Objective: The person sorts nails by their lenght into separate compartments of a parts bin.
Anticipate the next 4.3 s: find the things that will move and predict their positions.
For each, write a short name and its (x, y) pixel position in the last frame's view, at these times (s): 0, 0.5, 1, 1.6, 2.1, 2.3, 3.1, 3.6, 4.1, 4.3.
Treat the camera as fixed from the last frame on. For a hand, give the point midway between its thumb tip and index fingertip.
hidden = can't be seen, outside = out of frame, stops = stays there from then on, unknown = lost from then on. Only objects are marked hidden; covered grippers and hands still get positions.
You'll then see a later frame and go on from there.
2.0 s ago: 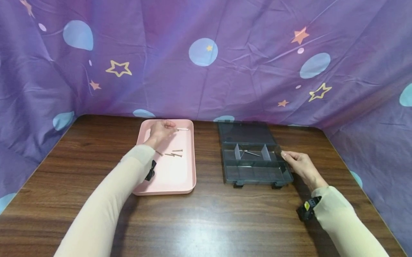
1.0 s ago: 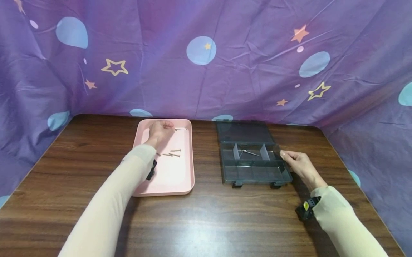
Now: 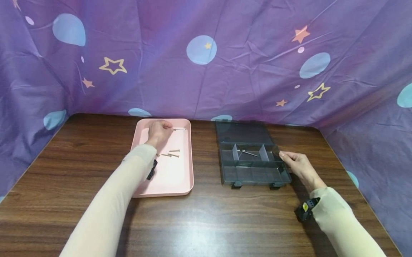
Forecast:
long silver nail: (179, 128) (179, 128) (179, 128) (179, 128) (179, 128) (179, 128) (180, 126) (180, 124) (188, 122) (195, 122)
left hand: (179, 129) (179, 129) (179, 129) (179, 131) (179, 132) (179, 132) (180, 131) (180, 128) (187, 126) (194, 127)

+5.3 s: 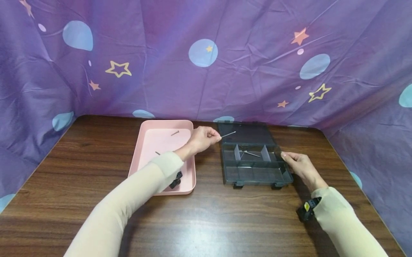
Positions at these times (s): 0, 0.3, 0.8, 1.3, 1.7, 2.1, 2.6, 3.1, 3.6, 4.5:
long silver nail: (228, 134) (236, 138) (243, 141) (248, 141) (250, 141) (254, 143) (256, 148) (255, 152) (253, 154) (249, 158)
left hand: (225, 138) (233, 141) (240, 143) (244, 143) (247, 143) (251, 144) (253, 148) (252, 152) (252, 152) (248, 149)

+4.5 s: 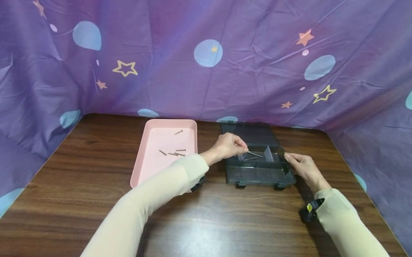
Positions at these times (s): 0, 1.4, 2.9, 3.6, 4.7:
left hand: (251, 149) (207, 142) (173, 144) (171, 147) (168, 151)

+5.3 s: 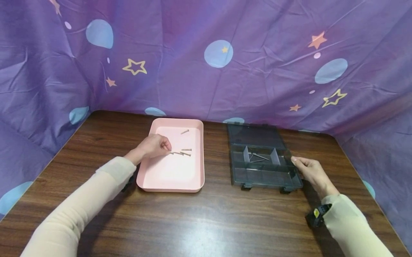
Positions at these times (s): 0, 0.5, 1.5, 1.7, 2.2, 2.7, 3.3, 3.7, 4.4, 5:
short brass nail: (171, 152) (172, 151) (173, 146) (173, 143) (178, 140) (188, 138) (211, 137) (226, 139) (238, 143) (243, 148)
left hand: (175, 151) (176, 152) (178, 147) (177, 144) (183, 142) (193, 140) (215, 140) (229, 141) (241, 145) (246, 149)

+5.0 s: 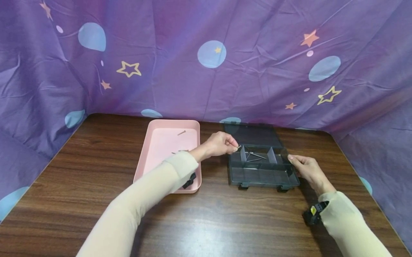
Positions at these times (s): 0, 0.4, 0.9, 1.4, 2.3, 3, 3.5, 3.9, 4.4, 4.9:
left hand: (242, 148) (243, 151) (244, 153) (244, 153) (235, 149) (216, 142) (197, 143) (188, 143) (186, 145) (183, 146)

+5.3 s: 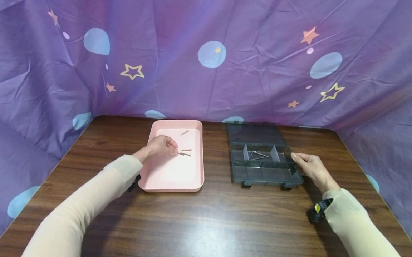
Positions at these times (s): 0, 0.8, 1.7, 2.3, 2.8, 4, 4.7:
short brass nail: (180, 153) (180, 154) (181, 154) (180, 154) (180, 154) (180, 151) (186, 145)

